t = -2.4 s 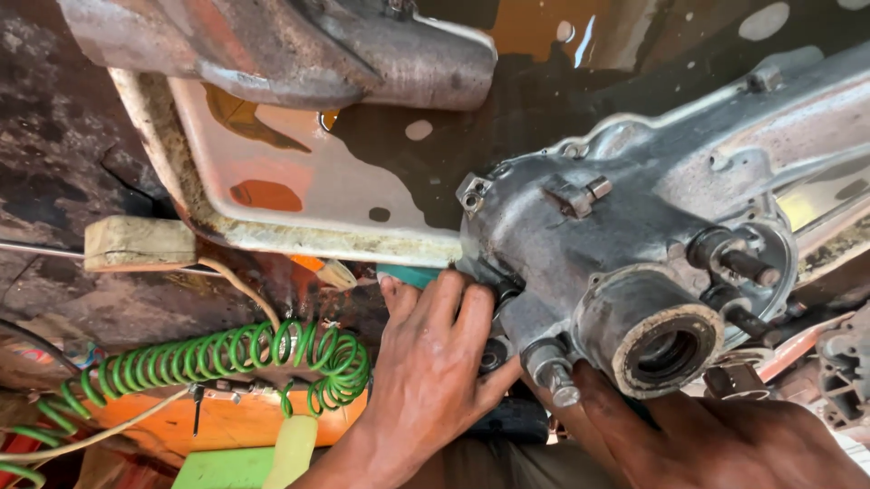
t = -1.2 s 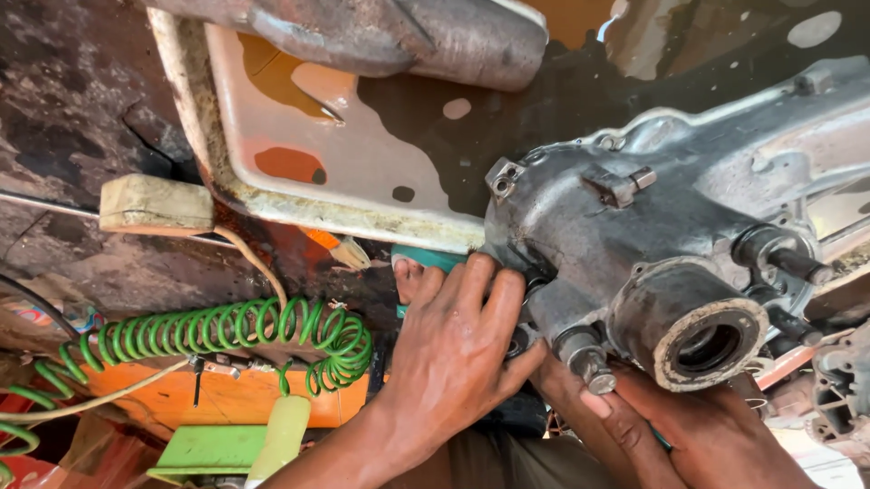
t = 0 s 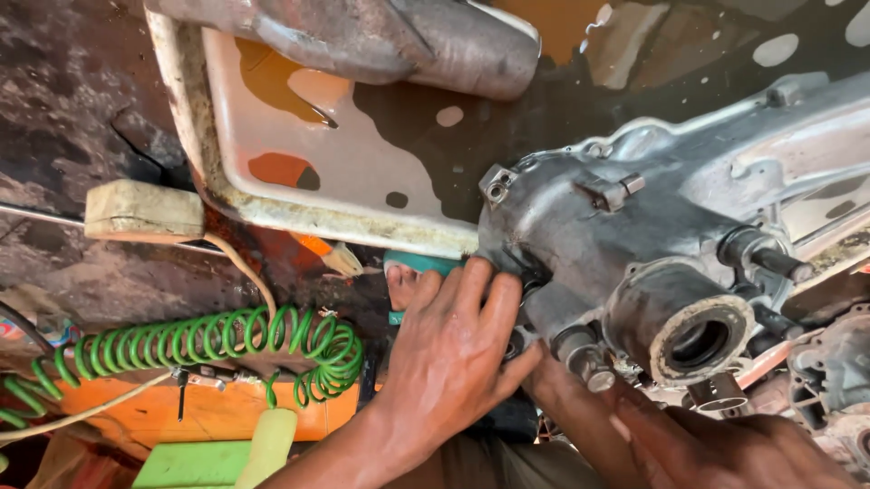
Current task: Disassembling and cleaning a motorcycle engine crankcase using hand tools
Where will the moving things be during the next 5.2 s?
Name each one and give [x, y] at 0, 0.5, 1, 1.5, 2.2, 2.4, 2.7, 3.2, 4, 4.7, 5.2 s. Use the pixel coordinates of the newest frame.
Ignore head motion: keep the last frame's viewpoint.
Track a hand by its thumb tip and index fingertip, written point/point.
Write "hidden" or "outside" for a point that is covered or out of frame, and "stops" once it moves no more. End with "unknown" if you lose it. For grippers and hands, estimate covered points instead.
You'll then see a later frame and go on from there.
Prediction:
silver engine crankcase half: [652, 238] [651, 243] [643, 245] [666, 283] [722, 351] [742, 368] outside outside [775, 231] stops
teal-handled screwdriver: hidden hidden hidden [696, 445] [682, 378] [676, 356] [692, 337] [599, 445] outside hidden hidden
metal air blow gun: [207, 376] [207, 376] [207, 376] [207, 376] [207, 376] [207, 376] [207, 376] [207, 376] [207, 376] [205, 340] hidden
green coiled air hose: [204, 340] [204, 340] [204, 340] [204, 340] [204, 340] [204, 340] [204, 340] [204, 340] [204, 340] [125, 342] outside
left hand: [537, 342]/[501, 311] [537, 348]/[501, 316] [532, 351]/[501, 321] [526, 403]/[464, 330] [521, 297]/[489, 237] [518, 297]/[493, 239] [675, 281]/[735, 205] outside outside/[69, 464] [238, 376]/[239, 370] unknown
right hand: [650, 431]/[624, 399] [618, 416]/[597, 378] [628, 452]/[553, 428] [704, 487]/[675, 394] [694, 401]/[688, 363] [693, 381]/[688, 344] [699, 371]/[699, 337] [703, 339]/[708, 315] outside [185, 483]/[224, 412] unknown

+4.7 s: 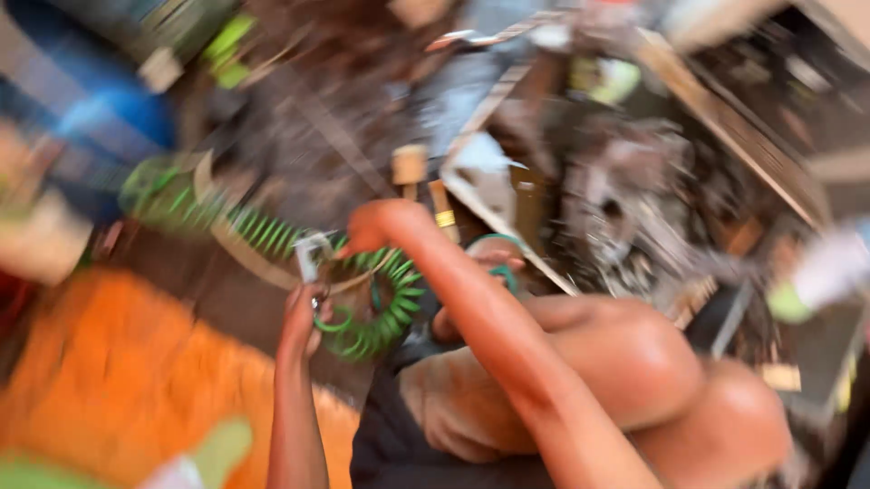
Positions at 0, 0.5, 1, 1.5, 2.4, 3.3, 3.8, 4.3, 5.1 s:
silver engine crankcase half: [625, 217] [625, 217] [625, 217] [623, 204] [620, 193] stops
metal air blow gun: [311, 261] [671, 156] [699, 180] [684, 180] [656, 145] [665, 147] [662, 144] [650, 141] [650, 142]
green coiled air hose: [272, 234] [339, 257] [346, 255] [345, 257] [335, 246] [334, 242] [319, 240] stops
left hand: [321, 287]/[321, 285] [696, 185]/[690, 144] [731, 141]/[696, 144] [634, 141]/[601, 134] [619, 140]/[587, 130] [616, 135]/[584, 126] [604, 133]/[574, 126] [605, 129]/[574, 120] [597, 124]/[568, 109]
right hand: [337, 258]/[364, 249] [700, 54]/[693, 43] [678, 171]/[682, 197] [672, 172]/[668, 200] [634, 148]/[644, 171] [648, 141]/[645, 175] [651, 134]/[645, 168] [638, 135]/[635, 168] [641, 135]/[636, 168]

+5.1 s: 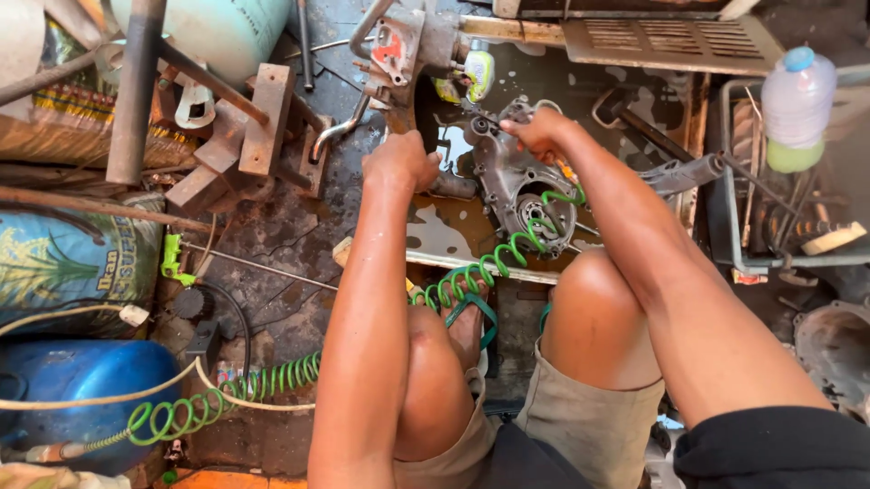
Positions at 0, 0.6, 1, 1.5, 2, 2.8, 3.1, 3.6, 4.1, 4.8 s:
metal air blow gun: [519, 118] [530, 114] [527, 117] [512, 134] [515, 126] [525, 128] [528, 128] [546, 128] [408, 122] [363, 322]
left hand: [438, 155]/[415, 153] [427, 160]/[404, 155] [430, 159]/[405, 150] [437, 160]/[409, 151] [431, 162]/[408, 154] [488, 148]/[478, 134] [478, 159]/[462, 138] [473, 159]/[455, 141] [360, 83]/[353, 94] [327, 336]/[330, 325]
right hand: [507, 118]/[523, 147] [509, 124]/[536, 147] [507, 123]/[535, 146] [500, 146]/[532, 161] [502, 140]/[521, 151] [508, 138]/[535, 155] [507, 142]/[540, 157] [523, 133]/[548, 161] [386, 141]/[400, 151] [372, 326]/[360, 309]

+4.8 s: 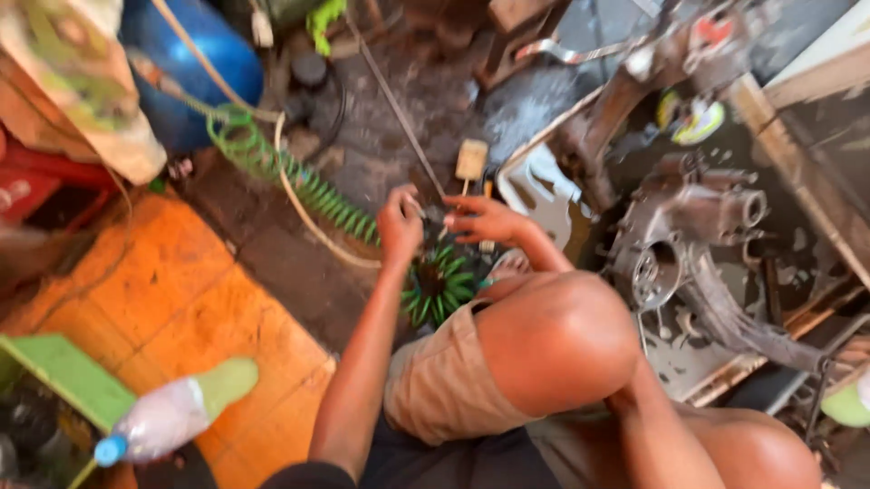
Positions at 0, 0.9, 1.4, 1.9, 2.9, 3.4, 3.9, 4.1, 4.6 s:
silver engine crankcase half: [680, 244] [680, 244] [680, 244] [679, 242] [677, 236] [702, 260] [689, 240] [689, 240] [666, 255]
teal-handled screwdriver: hidden [401, 285] [388, 277] [708, 124] [610, 193] [570, 247] [651, 234] [650, 259] [649, 317]
metal air blow gun: [430, 213] [300, 201] stops
left hand: [405, 196]/[413, 190] [409, 289]/[400, 288] [388, 294]/[381, 293] [701, 148]/[673, 158] [622, 203]/[607, 206] [579, 262]/[566, 263] [664, 224]/[648, 253] [672, 256]/[667, 274] [599, 292]/[612, 245]
right hand: [447, 223]/[443, 201] [420, 269]/[421, 260] [447, 244]/[448, 239] unknown

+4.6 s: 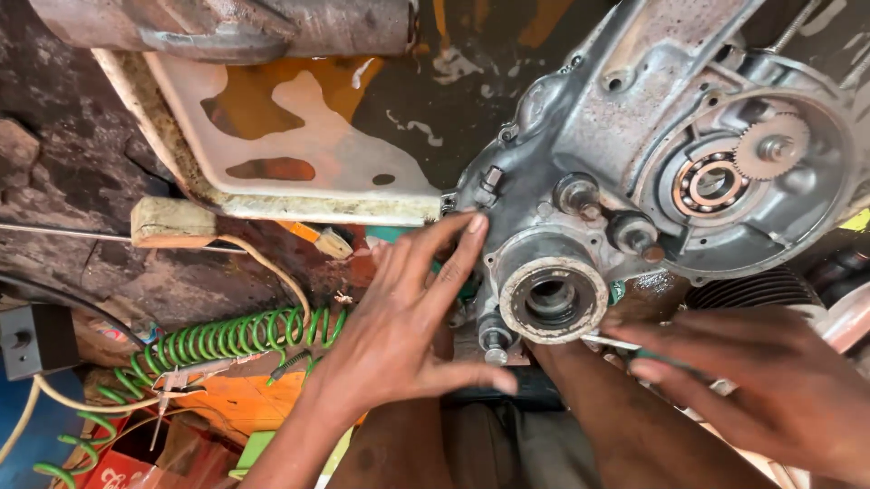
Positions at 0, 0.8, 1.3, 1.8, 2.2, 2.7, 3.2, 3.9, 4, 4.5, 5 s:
silver engine crankcase half: [625, 183] [605, 192] [593, 187] [592, 191] [593, 183] [592, 191] [592, 192] [594, 189] [594, 193] [598, 196] [606, 192]
teal-handled screwdriver: [650, 355] [580, 356] [548, 343] [547, 344] [566, 354] [596, 368] [634, 386] [561, 353] [552, 349] [565, 358] [595, 345]
left hand: [506, 387]/[482, 222] [500, 369]/[468, 228] [498, 364]/[467, 227] [497, 364]/[464, 229] [498, 361]/[463, 230] [499, 362]/[465, 235] stops
right hand: [650, 375]/[611, 327] [586, 393]/[556, 329] [564, 371]/[569, 346] [567, 383]/[558, 350] [574, 390]/[560, 342] [568, 381]/[547, 338] [580, 362]/[603, 380] [542, 378]/[546, 365] [559, 368]/[541, 344] [564, 388]/[554, 368] [596, 349]/[596, 367]

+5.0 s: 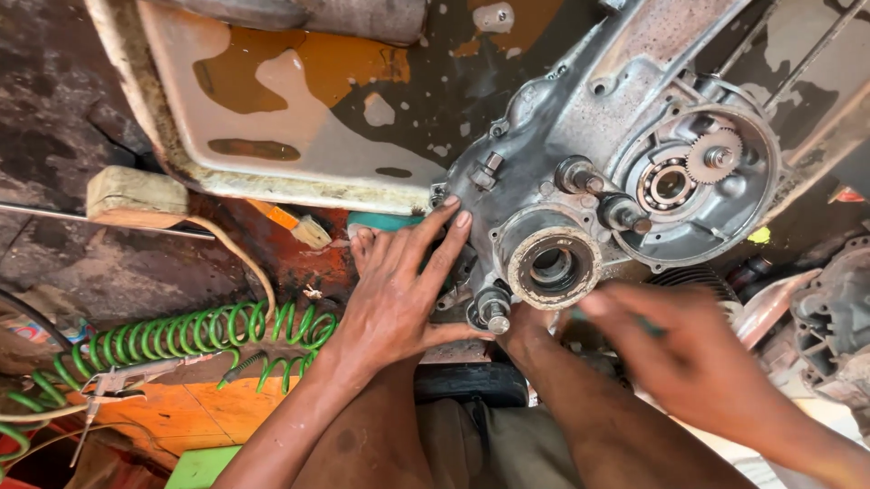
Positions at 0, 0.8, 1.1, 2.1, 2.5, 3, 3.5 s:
silver engine crankcase half: [601, 174] [600, 174] [606, 176] [600, 169] [602, 172] [595, 173] [582, 176]
teal-handled screwdriver: [585, 314] hidden hidden hidden hidden hidden [543, 300]
right hand: [587, 315]/[584, 335] [531, 364]/[529, 328] [588, 390]/[545, 342] [540, 348]/[553, 333] [566, 360]/[555, 333] [550, 326]/[544, 335] [558, 370]/[575, 353]

